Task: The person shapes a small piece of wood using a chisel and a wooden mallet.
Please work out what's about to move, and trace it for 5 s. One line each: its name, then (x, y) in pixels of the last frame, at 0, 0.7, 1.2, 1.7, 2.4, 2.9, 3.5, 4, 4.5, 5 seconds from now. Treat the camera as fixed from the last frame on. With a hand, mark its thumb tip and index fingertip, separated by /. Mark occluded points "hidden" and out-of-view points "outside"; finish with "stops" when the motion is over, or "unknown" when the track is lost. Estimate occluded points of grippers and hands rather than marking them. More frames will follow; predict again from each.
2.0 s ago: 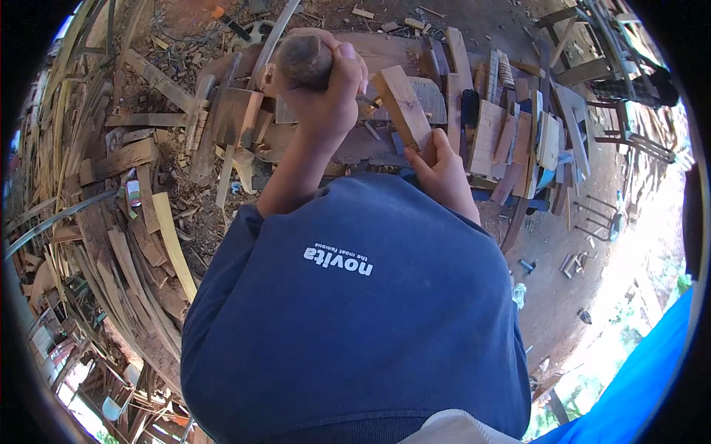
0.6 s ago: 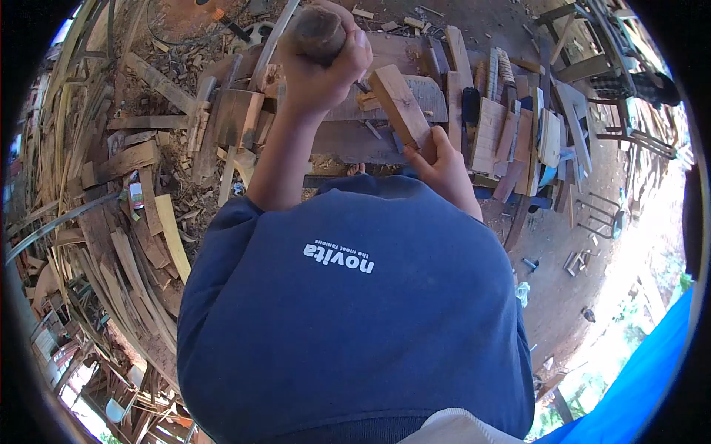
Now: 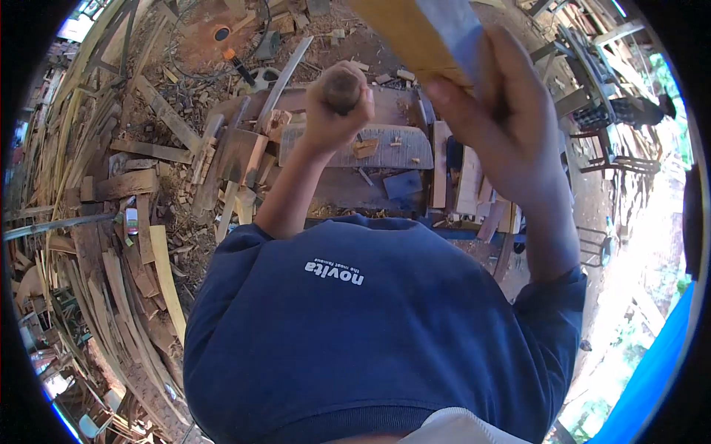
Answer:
wooden-handled chisel: (343, 95) (344, 98) (346, 96) (351, 90) (335, 79) (348, 88) (339, 88) (339, 92) (338, 95) (339, 98)
rectangular wooden block mallet: (433, 39) (369, 36) (313, 48) (432, 25) outside outside (385, 2) outside outside (316, 71)
right hand: (433, 88)/(450, 61) (375, 100)/(379, 45) (362, 89)/(372, 69) (361, 25)/(381, 12) (483, 9)/outside (432, 34)/(437, 12) (368, 76)/(378, 11) (407, 74)/(392, 41) (420, 40)/(436, 7) (363, 99)/(376, 72)

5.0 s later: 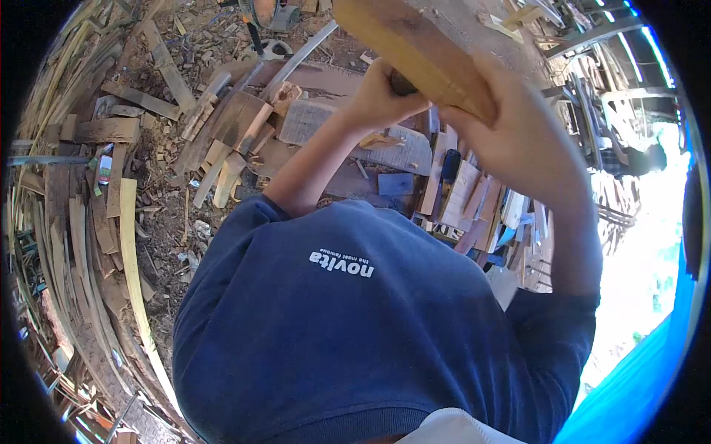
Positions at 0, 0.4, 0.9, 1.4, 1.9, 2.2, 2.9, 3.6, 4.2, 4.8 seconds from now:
wooden-handled chisel: (402, 85) (403, 83) (421, 81) (426, 78) (413, 76) (418, 69) (414, 70) (428, 80) (440, 86) (446, 82)
rectangular wooden block mallet: (417, 53) (415, 52) (651, 104) (599, 52) (433, 42) (455, 29) (610, 20) (459, 47) (659, 93) (664, 100)
left hand: (432, 95)/(427, 90) (434, 98)/(430, 96) (437, 95)/(433, 92) (444, 96)/(440, 91) (437, 94)/(433, 87) (436, 89)/(434, 83) (433, 83)/(428, 82) (450, 97)/(448, 88) (456, 108)/(456, 99) (460, 102)/(455, 95)
right hand: (459, 97)/(468, 77) (445, 105)/(456, 80) (609, 129)/(608, 141) (560, 82)/(569, 64) (461, 77)/(474, 32) (466, 75)/(474, 34) (560, 46)/(558, 12) (489, 86)/(498, 41) (608, 101)/(618, 80) (625, 133)/(625, 116)

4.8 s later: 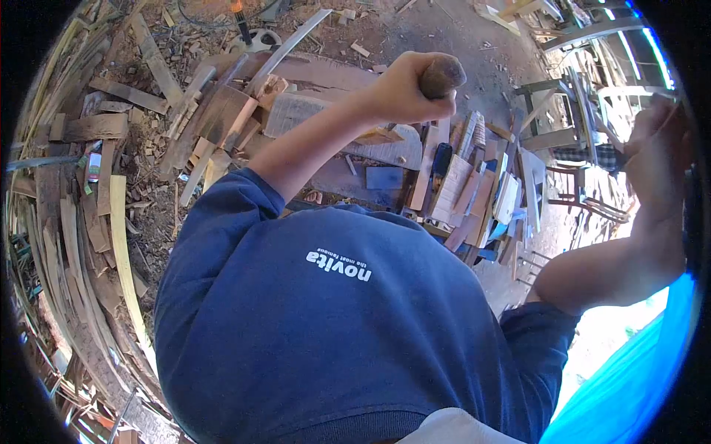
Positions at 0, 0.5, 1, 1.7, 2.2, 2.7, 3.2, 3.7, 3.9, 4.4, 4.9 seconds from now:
wooden-handled chisel: (437, 82) (426, 70) (426, 70) (360, 79) (314, 77) (338, 121) (359, 137) (386, 183) (375, 131) (382, 123) (376, 120)
rectangular wooden block mallet: hidden (537, 37) hidden (561, 129) (430, 192) (407, 160) (407, 161) (415, 162) (415, 164) (415, 165) (407, 171)
small notched wooden workpiece: (378, 137) (378, 137) (378, 137) (355, 143) (388, 138) (407, 145) stops
left hand: (451, 104)/(447, 97) (443, 90)/(440, 82) (443, 88)/(438, 82) (374, 80)/(369, 81) (322, 56)/(316, 58) (345, 104)/(336, 109) (378, 133)/(373, 132) (396, 191)/(397, 185) (392, 134)/(389, 130) (394, 122)/(390, 116) (390, 119)/(386, 115)
right hand: (629, 145)/(630, 127) (531, 87)/(540, 46) (542, 80)/(551, 42) (539, 167)/(543, 158) (421, 216)/(431, 217) (404, 186)/(416, 178) (408, 189)/(416, 181) (415, 191)/(422, 182) (413, 192)/(420, 184) (414, 192)/(421, 186) (407, 197)/(419, 189)

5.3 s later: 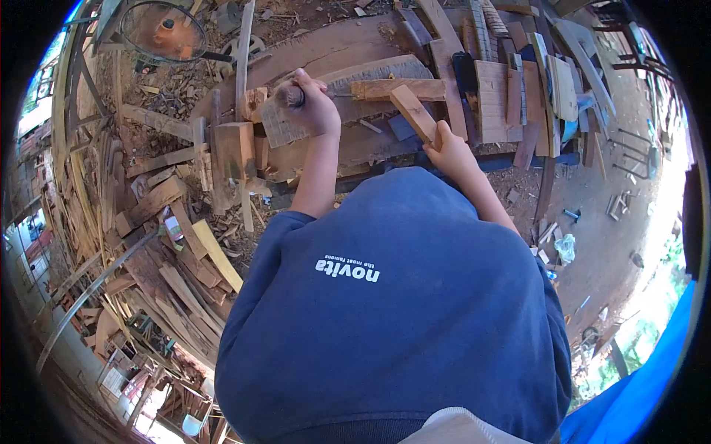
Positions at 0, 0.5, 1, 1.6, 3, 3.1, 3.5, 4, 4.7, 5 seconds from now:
wooden-handled chisel: (304, 95) (310, 90) (315, 83) (335, 78) (360, 90) (365, 76) (363, 79) (361, 83) (370, 78) (371, 85)
rectangular wooden block mallet: (416, 114) (415, 115) (415, 115) (411, 81) (320, 66) (296, 22) (329, 65) (363, 68) outside (326, 58)
left hand: (297, 70)/(303, 81) (310, 61)/(313, 75) (318, 58)/(322, 71) (342, 58)/(340, 68) (378, 65)/(365, 70) (376, 65)/(362, 70) (380, 68)/(368, 74) (380, 67)/(362, 72) (380, 67)/(367, 72) (386, 70)/(371, 75)
right hand: (427, 146)/(440, 135) (428, 146)/(440, 134) (427, 147)/(439, 135) (418, 118)/(431, 102) (357, 95)/(368, 66) (352, 73)/(367, 41) (361, 102)/(377, 77) (392, 118)/(409, 55) (365, 70)/outside (368, 112)/(342, 32)

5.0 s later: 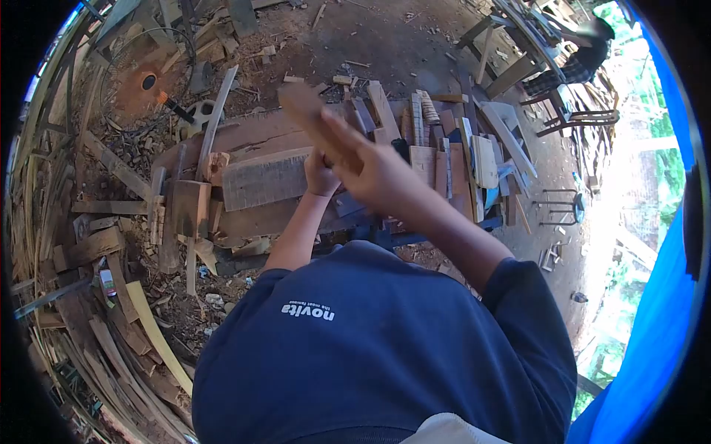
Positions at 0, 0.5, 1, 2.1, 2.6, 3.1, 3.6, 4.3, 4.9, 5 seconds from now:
wooden-handled chisel: (328, 161) (333, 159) (331, 159) (349, 162) (276, 173) (244, 208) (258, 202) (292, 190) (305, 172) (307, 173)
rectangular wooden block mallet: (320, 127) (329, 121) (331, 124) (370, 132) (390, 182) (380, 222) (364, 226) (359, 221) stops
left hand: (341, 150)/(329, 153) (345, 151)/(334, 152) (349, 148)/(333, 150) (362, 154)/(354, 140) (274, 157)/(273, 164) (220, 200)/(225, 207) (260, 178)/(257, 185) (303, 192)/(295, 192) (318, 173)/(305, 176) (320, 172)/(307, 173)
right hand: (341, 169)/(335, 110) (356, 172)/(346, 111) (359, 175)/(350, 116) (387, 175)/(381, 125) (396, 210)/(397, 175) (383, 247)/(388, 217) (366, 250)/(376, 222) (355, 248)/(372, 220) (358, 244)/(368, 217) (361, 244)/(370, 218)

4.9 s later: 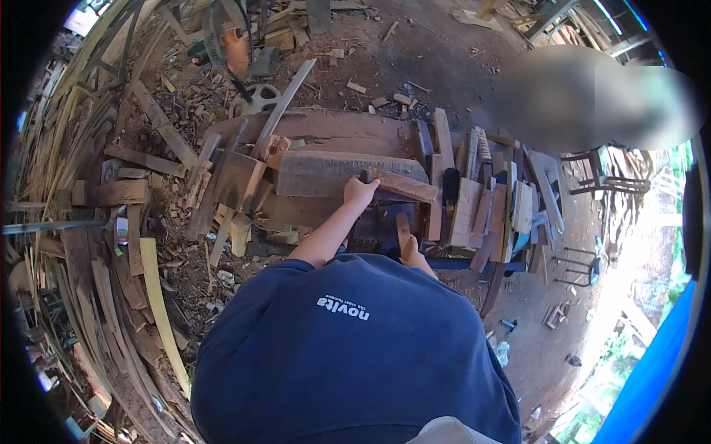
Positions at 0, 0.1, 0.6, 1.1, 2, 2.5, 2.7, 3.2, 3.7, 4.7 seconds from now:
wooden-handled chisel: (366, 178) (367, 179) (379, 178) (386, 168) (399, 195) (395, 193) (389, 188) (385, 147) (395, 156) (411, 186)
rectangular wooden block mallet: (403, 234) (405, 234) (409, 236) (412, 238) (418, 235) (439, 192) (435, 188) (427, 186) (426, 184) (444, 164)
small notched wooden workpiece: (402, 185) (405, 186) (414, 182) (413, 157) (420, 168) (408, 176) (404, 173) (434, 162) (434, 162) (446, 202)
left hand: (379, 181)/(363, 181) (380, 180)/(366, 179) (395, 172)/(387, 172) (410, 162)/(405, 157) (416, 191)/(417, 186) (411, 190)/(404, 184) (406, 183)/(399, 179) (385, 130)/(386, 140) (402, 137)/(398, 147) (425, 167)/(419, 173)
right hand: (398, 257)/(411, 234) (400, 257)/(413, 235) (409, 260)/(419, 239) (416, 259)/(422, 242) (423, 256)/(429, 244) (449, 221)/(455, 204) (441, 219)/(449, 199) (434, 216)/(443, 196) (434, 215)/(443, 196) (454, 198)/(464, 174)

